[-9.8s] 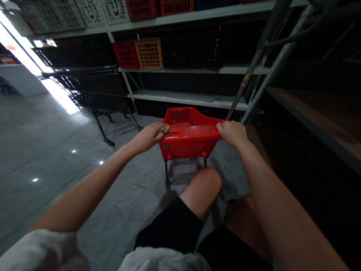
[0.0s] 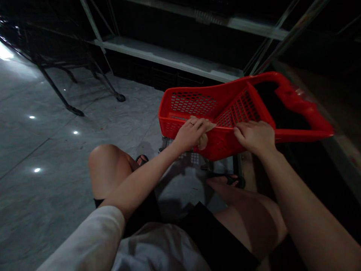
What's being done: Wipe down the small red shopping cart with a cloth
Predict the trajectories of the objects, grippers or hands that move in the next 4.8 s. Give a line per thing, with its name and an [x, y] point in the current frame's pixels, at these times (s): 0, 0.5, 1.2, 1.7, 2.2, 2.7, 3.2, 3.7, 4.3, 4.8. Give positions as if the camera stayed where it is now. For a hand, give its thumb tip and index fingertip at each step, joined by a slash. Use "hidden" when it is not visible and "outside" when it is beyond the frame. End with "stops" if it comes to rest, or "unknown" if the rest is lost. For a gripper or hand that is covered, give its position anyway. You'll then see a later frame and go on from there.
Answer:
small red shopping cart: [221, 117] [218, 119] [213, 117] [210, 114] [209, 112] [215, 125] [222, 125] [227, 125] [228, 125] [229, 135]
tan cleaning cloth: [203, 138] [170, 124] [151, 126] [207, 144] [177, 129] [180, 152] [161, 142] [183, 162] [192, 158] [216, 140]
left hand: [199, 133]/[207, 123] [169, 132]/[170, 121] [150, 130]/[150, 124] [202, 146]/[206, 139] [177, 131]/[177, 129] [186, 150]/[184, 144] [161, 131]/[165, 130] [187, 163]/[196, 154] [191, 153]/[196, 143] [224, 140]/[228, 130]
right hand: [235, 128]/[237, 132] [232, 126]/[234, 130] [227, 125]/[228, 129] [217, 122]/[219, 124] [216, 122]/[220, 126] [238, 133]/[241, 139] [209, 144]/[210, 152] [212, 146]/[212, 154] [208, 144]/[208, 152] [218, 157]/[218, 167]

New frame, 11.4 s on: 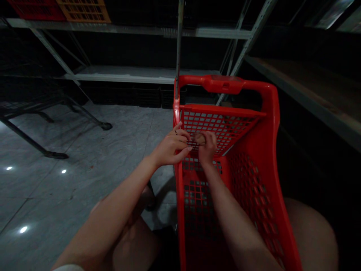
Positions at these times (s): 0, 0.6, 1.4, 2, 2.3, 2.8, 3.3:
tan cleaning cloth: [200, 139] [188, 156] [189, 149] [216, 139] [224, 137] [203, 150] [186, 161]
left hand: [191, 148]/[183, 156] [190, 140]/[180, 150] [190, 141]/[180, 151] [191, 141]/[178, 150] [190, 141]/[178, 150] [192, 144]/[182, 151] [192, 148]/[181, 153]
right hand: [203, 139]/[200, 133] [190, 153]/[185, 150] [187, 149]/[184, 147] [217, 148]/[214, 141] [226, 138]/[226, 133] unknown

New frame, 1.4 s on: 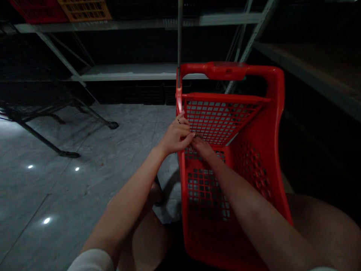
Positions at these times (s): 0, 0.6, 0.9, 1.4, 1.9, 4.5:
small red shopping cart: [228, 160] [228, 161] [226, 162] [226, 162] [227, 161] [231, 167]
tan cleaning cloth: [195, 143] [222, 132] [230, 129] [209, 144] [192, 156] [193, 173]
left hand: [196, 134]/[186, 144] [196, 133]/[184, 143] [195, 133]/[183, 143] [197, 136]/[188, 144] [198, 140]/[187, 146] [199, 145]/[193, 152]
right hand: [192, 143]/[189, 142] [223, 141]/[220, 134] [233, 131]/[232, 125] unknown

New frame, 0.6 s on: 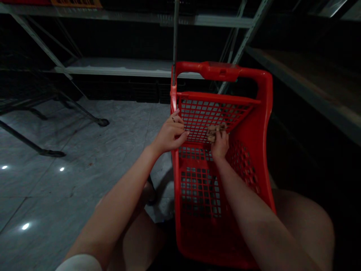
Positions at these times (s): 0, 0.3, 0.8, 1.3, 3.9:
tan cleaning cloth: [215, 132] [222, 129] [202, 143] [185, 154] [186, 172]
left hand: [190, 132]/[177, 142] [189, 132]/[177, 142] [191, 135]/[181, 143] [191, 139]/[181, 145] [193, 144]/[187, 151]
right hand: [216, 141]/[213, 134] [224, 130]/[224, 125] unknown

